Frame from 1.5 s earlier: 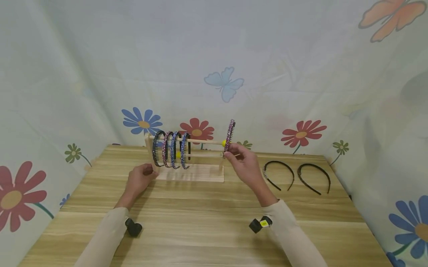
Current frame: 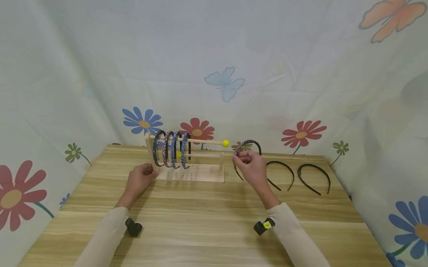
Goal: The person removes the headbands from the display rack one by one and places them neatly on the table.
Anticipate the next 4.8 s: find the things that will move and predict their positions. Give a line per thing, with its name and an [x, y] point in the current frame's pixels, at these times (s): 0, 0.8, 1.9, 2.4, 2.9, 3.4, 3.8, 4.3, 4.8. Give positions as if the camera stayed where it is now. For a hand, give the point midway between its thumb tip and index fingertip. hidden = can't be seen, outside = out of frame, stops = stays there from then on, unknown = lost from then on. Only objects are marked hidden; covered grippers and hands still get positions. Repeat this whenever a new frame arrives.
pink beaded black headband: [247, 156] [247, 164] [245, 166] [245, 168] [244, 170] stops
right hand: [231, 157] [229, 162] [228, 162] [226, 163] [225, 164] [224, 166] [226, 164] [231, 157] [227, 154]

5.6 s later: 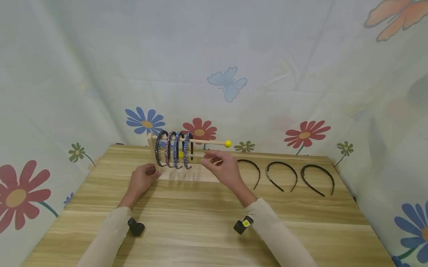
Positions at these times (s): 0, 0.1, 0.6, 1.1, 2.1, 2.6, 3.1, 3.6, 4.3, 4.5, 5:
blue and pink beaded headband: [188, 151] [188, 151] [188, 151] [187, 150] [190, 148] [196, 144] [202, 143] [209, 141] [223, 138] [228, 138] [242, 138]
right hand: [199, 157] [196, 157] [186, 159] [182, 160] [185, 160] [191, 158] [197, 157] [204, 156] [217, 153] [222, 152] [236, 152]

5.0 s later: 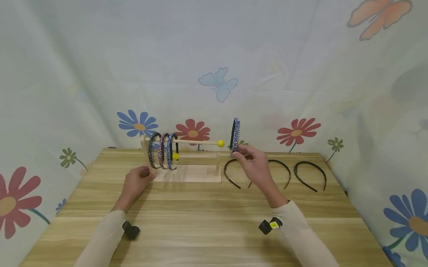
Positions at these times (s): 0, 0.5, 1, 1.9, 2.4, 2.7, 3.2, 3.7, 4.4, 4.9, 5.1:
blue and pink beaded headband: [235, 137] [254, 141] [267, 146] [301, 163] [317, 175] [324, 181] [331, 193] [335, 202] [333, 209] stops
right hand: [229, 151] [244, 154] [258, 157] [285, 166] [297, 172] [303, 175] [311, 184] [314, 193] [309, 197] stops

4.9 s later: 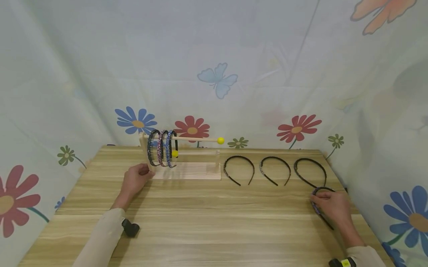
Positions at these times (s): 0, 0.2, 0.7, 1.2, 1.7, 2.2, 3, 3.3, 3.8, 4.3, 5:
right hand: [306, 195] [305, 194] [305, 194] [306, 185] [286, 169] [252, 162] [206, 155] [191, 155] [172, 156] [166, 157] [166, 157]

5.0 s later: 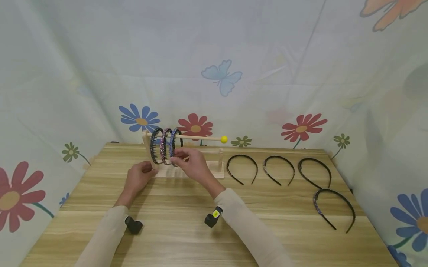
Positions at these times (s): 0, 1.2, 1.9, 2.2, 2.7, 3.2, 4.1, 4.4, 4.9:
blue beaded black headband: [177, 147] [190, 141] [203, 139] [208, 138] [214, 136] [225, 135] [249, 139] [257, 143] [270, 152]
right hand: [169, 155] [187, 150] [200, 150] [204, 147] [210, 145] [219, 145] [238, 150] [245, 151] [253, 155]

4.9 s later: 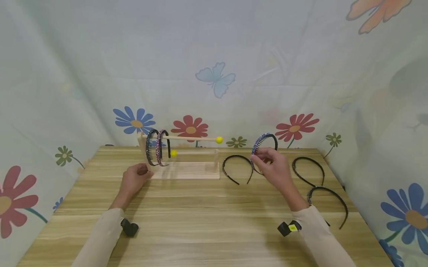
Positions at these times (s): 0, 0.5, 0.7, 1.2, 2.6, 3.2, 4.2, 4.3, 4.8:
blue beaded black headband: [264, 151] [273, 161] [276, 166] [284, 178] [290, 200] [289, 203] stops
right hand: [248, 155] [254, 161] [257, 164] [262, 172] [267, 193] [266, 194] [267, 190] [267, 188] [255, 171]

